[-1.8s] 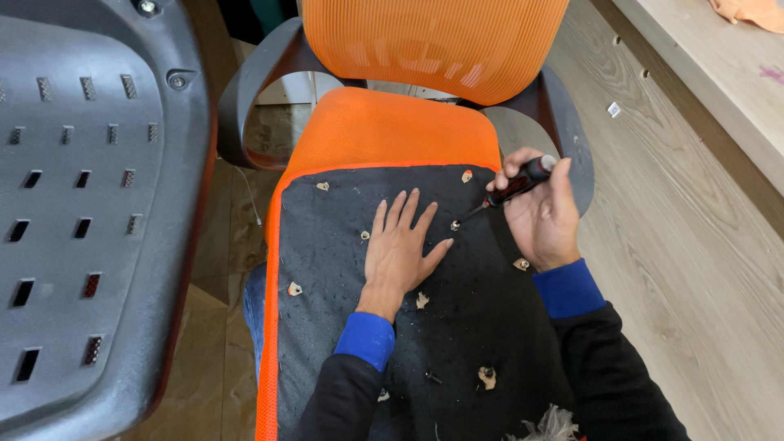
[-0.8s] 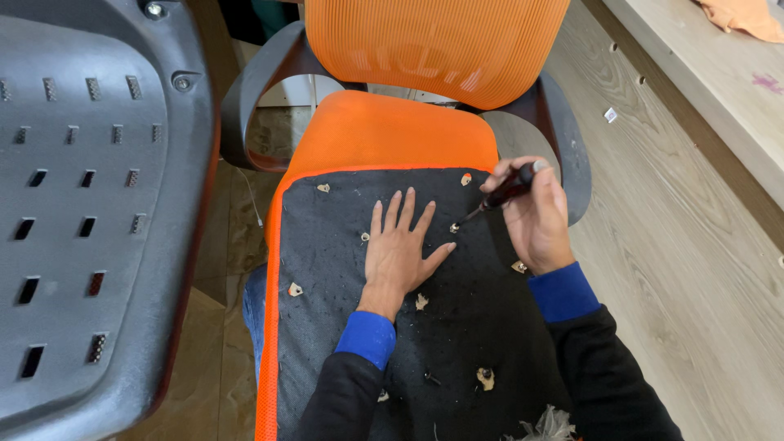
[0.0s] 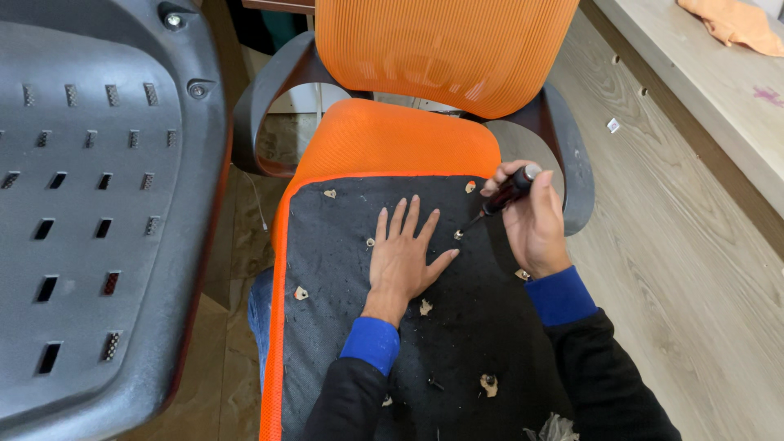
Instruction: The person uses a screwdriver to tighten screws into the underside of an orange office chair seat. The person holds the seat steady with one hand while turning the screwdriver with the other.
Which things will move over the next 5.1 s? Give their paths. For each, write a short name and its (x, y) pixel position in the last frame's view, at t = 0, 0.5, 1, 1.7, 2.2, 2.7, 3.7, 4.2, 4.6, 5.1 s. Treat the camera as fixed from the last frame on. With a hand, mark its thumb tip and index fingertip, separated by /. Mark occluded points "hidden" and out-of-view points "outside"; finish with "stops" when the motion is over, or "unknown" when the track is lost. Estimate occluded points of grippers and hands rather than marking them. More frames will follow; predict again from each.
left hand: (456, 252)/(434, 208) (455, 252)/(434, 210) (454, 252)/(433, 210) (454, 253)/(433, 209) (456, 252)/(435, 209) (455, 256)/(444, 213) (443, 212)/(433, 181) (461, 205)/(438, 170) (462, 209)/(445, 174) (449, 247)/(459, 230)
right hand: (550, 174)/(513, 171) (530, 181)/(512, 178) (546, 171)/(513, 164) (554, 173)/(521, 168) (545, 163)/(526, 158) (554, 163)/(526, 156) (535, 162)/(518, 152) (523, 176)/(511, 165) (543, 179)/(512, 166) (513, 180)/(535, 149)

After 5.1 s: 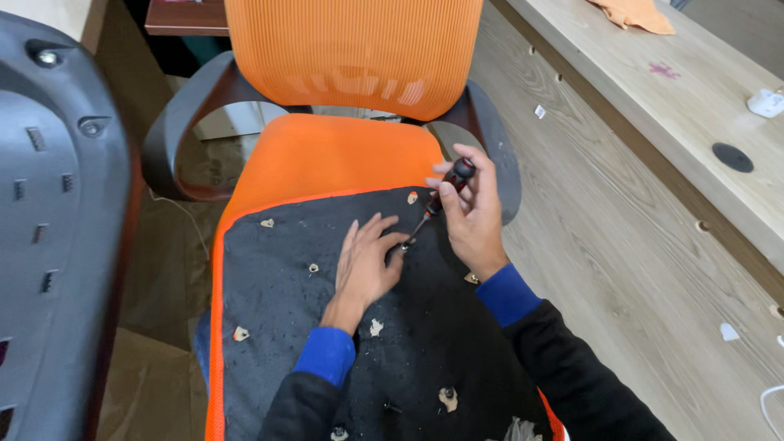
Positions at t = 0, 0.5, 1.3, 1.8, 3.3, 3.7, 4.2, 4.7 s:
red and black screwdriver: (442, 196) (433, 194) (425, 186) (421, 191) (431, 192) (429, 195) (434, 192) (419, 191)
right hand: (445, 184)/(461, 150) (431, 184)/(446, 148) (419, 190)/(435, 140) (404, 190)/(428, 144) (419, 203)/(445, 147) (419, 200)/(443, 149) (425, 200)/(447, 145) (409, 205)/(428, 148)

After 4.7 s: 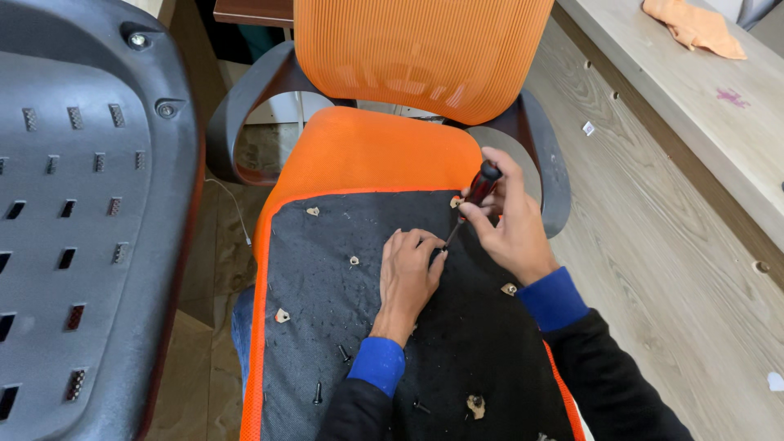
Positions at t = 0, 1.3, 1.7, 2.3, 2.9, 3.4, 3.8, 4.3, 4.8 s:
red and black screwdriver: (475, 194) (485, 197) (489, 194) (487, 197) (485, 196) (484, 191) (486, 193) (485, 197) (488, 205)
left hand: (443, 254)/(442, 244) (465, 274)/(440, 225) (465, 273)/(442, 226) (464, 274)/(442, 227) (452, 260)/(416, 219) stops
right hand: (463, 207)/(491, 151) (468, 205)/(507, 151) (471, 202)/(512, 149) (471, 208)/(512, 156) (470, 204)/(506, 151) (469, 206)/(502, 149) (470, 209)/(509, 151) (469, 206)/(507, 154) (471, 214)/(513, 165)

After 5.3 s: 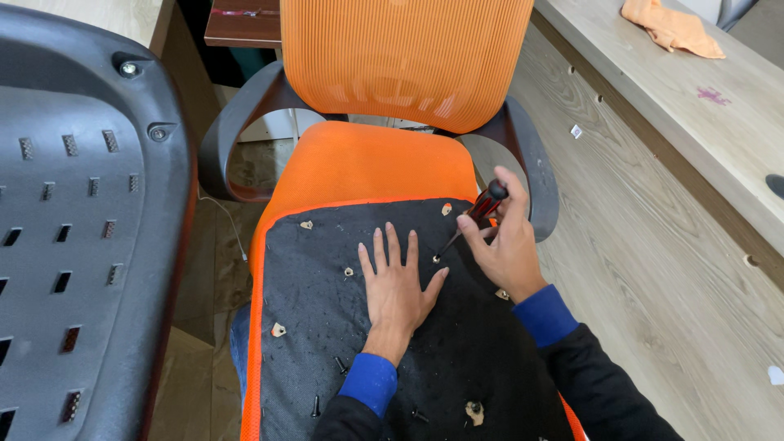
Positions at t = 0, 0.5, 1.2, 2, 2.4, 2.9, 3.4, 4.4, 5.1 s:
red and black screwdriver: (479, 211) (475, 205) (477, 206) (464, 206) (461, 202) (466, 207) (474, 202) stops
left hand: (445, 270)/(410, 231) (444, 270)/(410, 231) (443, 271)/(419, 234) (432, 269)/(431, 251) stops
right hand: (464, 219)/(505, 169) (460, 215)/(495, 161) (460, 216)/(500, 163) (450, 216)/(483, 163) (445, 214)/(477, 159) (445, 221)/(482, 165) (456, 212)/(486, 160) (459, 214)/(495, 164) (464, 220)/(504, 166)

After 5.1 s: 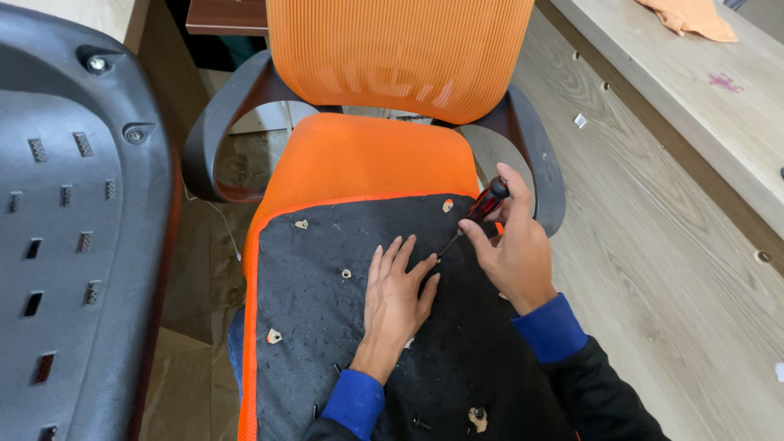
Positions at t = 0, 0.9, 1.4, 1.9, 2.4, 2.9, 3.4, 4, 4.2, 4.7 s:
small black screw: (437, 260) (441, 267) (445, 272) (442, 275) (443, 268) (442, 258) stops
right hand: (467, 224)/(510, 168) (466, 215)/(506, 163) (455, 226)/(487, 167) (461, 203)/(487, 152) (512, 204)/(485, 185) (500, 203)/(472, 186) (492, 205)/(468, 189) (473, 214)/(461, 202) (466, 211)/(460, 199) (478, 207)/(463, 196)

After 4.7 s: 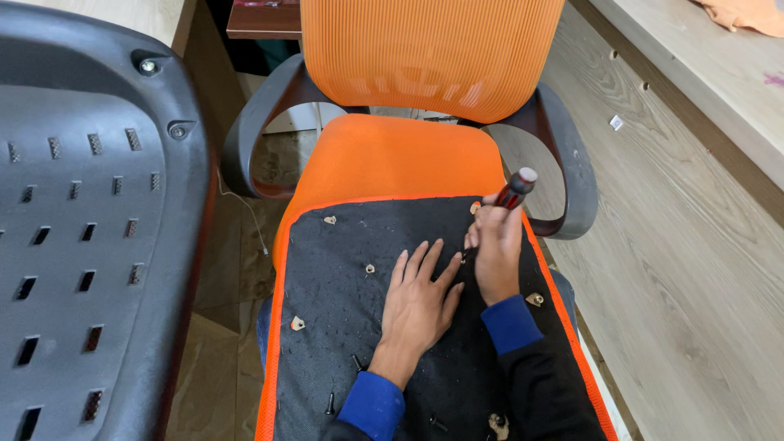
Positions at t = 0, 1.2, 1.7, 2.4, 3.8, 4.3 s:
red and black screwdriver: (503, 205) (471, 205) (498, 199) (493, 203) (510, 236) (504, 233)
small black screw: (463, 260) hidden (462, 260) (462, 261) (472, 293) (471, 305)
left hand: (460, 287)/(458, 255) (458, 289)/(456, 256) (459, 289)/(456, 256) (459, 289)/(457, 257) (423, 333)/(407, 282) (390, 309)/(383, 285)
right hand: (500, 210)/(485, 199) (461, 209)/(463, 205) (491, 205)/(486, 196) (499, 208)/(478, 196) (529, 219)/(507, 221) (518, 218)/(493, 223)

